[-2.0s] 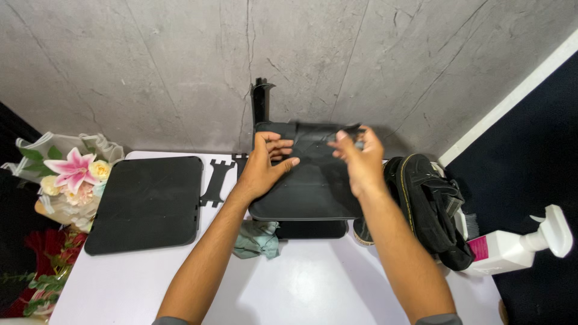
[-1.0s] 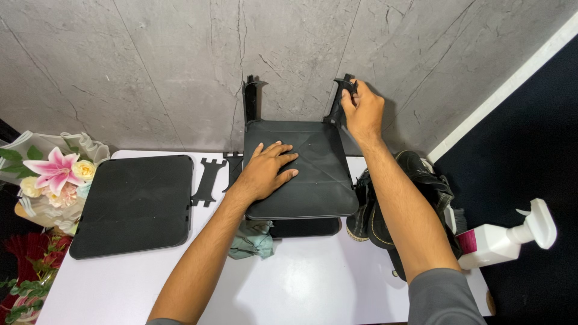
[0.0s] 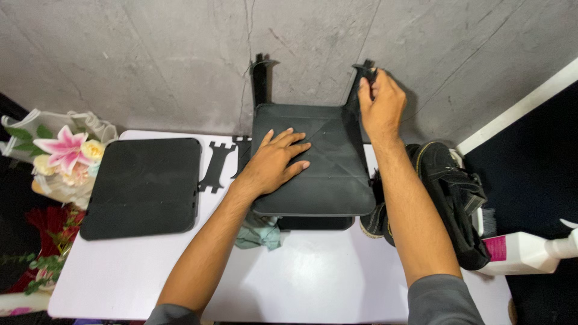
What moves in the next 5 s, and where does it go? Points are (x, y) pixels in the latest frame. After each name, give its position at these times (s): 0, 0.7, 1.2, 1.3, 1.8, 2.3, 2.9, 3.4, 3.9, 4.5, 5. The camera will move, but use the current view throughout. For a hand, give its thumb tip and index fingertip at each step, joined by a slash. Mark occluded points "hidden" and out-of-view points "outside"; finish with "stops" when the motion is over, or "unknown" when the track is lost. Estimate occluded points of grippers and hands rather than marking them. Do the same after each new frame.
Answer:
black notched side support: (216, 166) (219, 154) (227, 163) (229, 163) (234, 157) (255, 107) (315, 136) (243, 127) (241, 135) (249, 140) (249, 137)
black notched side support: (243, 155) (243, 155) (243, 155) (243, 155) (240, 148) (263, 99) (369, 138) (390, 144) (388, 148) stops
left hand: (308, 166)/(306, 146) (236, 159)/(223, 148) (242, 167)/(220, 145) (240, 165)/(211, 139) (243, 161)/(217, 140) (268, 135)/(241, 94) (321, 160)/(310, 104) (257, 138)/(239, 91) (257, 151)/(239, 100) (265, 159)/(250, 107) (266, 159)/(249, 108)
right hand: (361, 80)/(368, 76) (320, 176)/(331, 153) (317, 177)/(327, 158) (316, 177)/(326, 158) (317, 176)/(326, 157) (309, 165)/(314, 140) (370, 128)/(361, 125) (389, 133)/(402, 107) (382, 144)/(401, 115) (377, 152)/(395, 120) (371, 156)/(392, 124)

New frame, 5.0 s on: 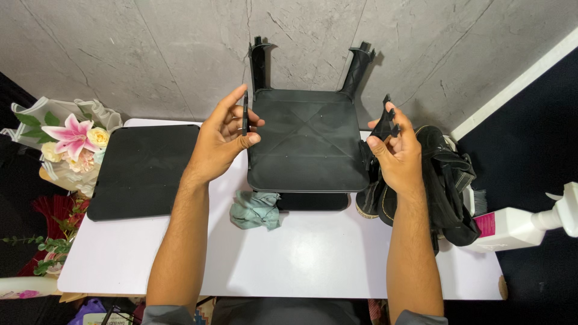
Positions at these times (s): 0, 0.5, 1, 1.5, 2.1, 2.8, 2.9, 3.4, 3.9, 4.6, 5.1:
black square shelf panel: (145, 172) (145, 172) (145, 172) (145, 172) (145, 172) (145, 172) (145, 172) (150, 168) (105, 141) (307, 50) (358, 25)
left hand: (263, 140)/(246, 90) (269, 124)/(253, 132) (251, 114)/(253, 132) (256, 119)/(251, 130) (249, 122)/(222, 82) (170, 153)/(140, 122) (159, 159)/(130, 131) (116, 188)/(82, 187) (23, 188)/(11, 180) (229, 153)/(184, 100) (252, 144)/(256, 136)
right hand: (368, 137)/(389, 105) (365, 123)/(371, 133) (365, 117)/(371, 135) (358, 128)/(370, 121) (306, 145)/(320, 98) (174, 192)/(168, 146) (168, 189)/(165, 149) (182, 194)/(194, 164) (158, 189)/(153, 150) (401, 71)/(409, 61) (439, 50)/(446, 46)

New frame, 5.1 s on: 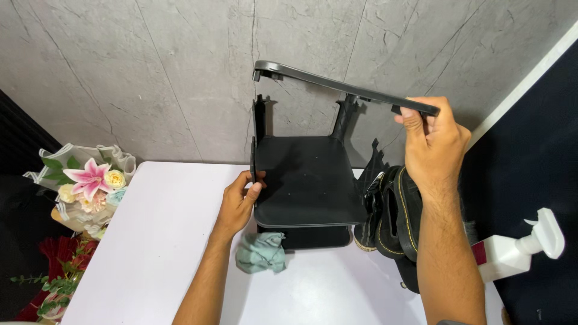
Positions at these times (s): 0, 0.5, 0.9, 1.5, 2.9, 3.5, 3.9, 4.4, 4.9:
black square shelf panel: (343, 88) (341, 82) (343, 73) (340, 70) (332, 108) (333, 107) (330, 106) (326, 107) (319, 108)
left hand: (259, 182)/(262, 175) (254, 180)/(259, 178) (254, 181)/(259, 178) (255, 182)/(260, 177) (259, 179)/(262, 175) (257, 179)/(261, 174) (257, 179)/(261, 175) (256, 176)/(261, 173) (250, 173)/(260, 175)
right hand: (403, 106)/(410, 103) (398, 94)/(407, 99) (403, 90)/(410, 97) (399, 89)/(406, 97) (393, 121)/(402, 119) (394, 115)/(403, 116) (393, 114)/(401, 114) (389, 116)/(399, 114) (385, 115)/(393, 109)

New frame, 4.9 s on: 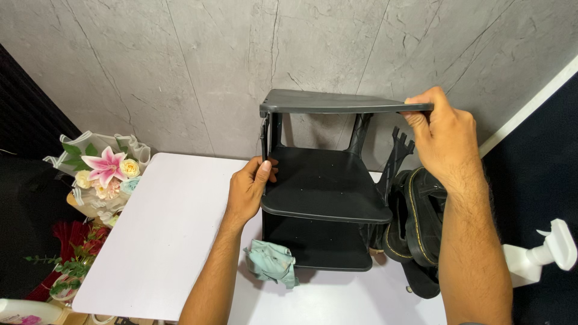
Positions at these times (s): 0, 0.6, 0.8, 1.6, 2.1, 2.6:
right hand: (405, 111)/(413, 106) (406, 109)/(414, 107) (400, 106)/(404, 101) (399, 110)/(402, 107) stops

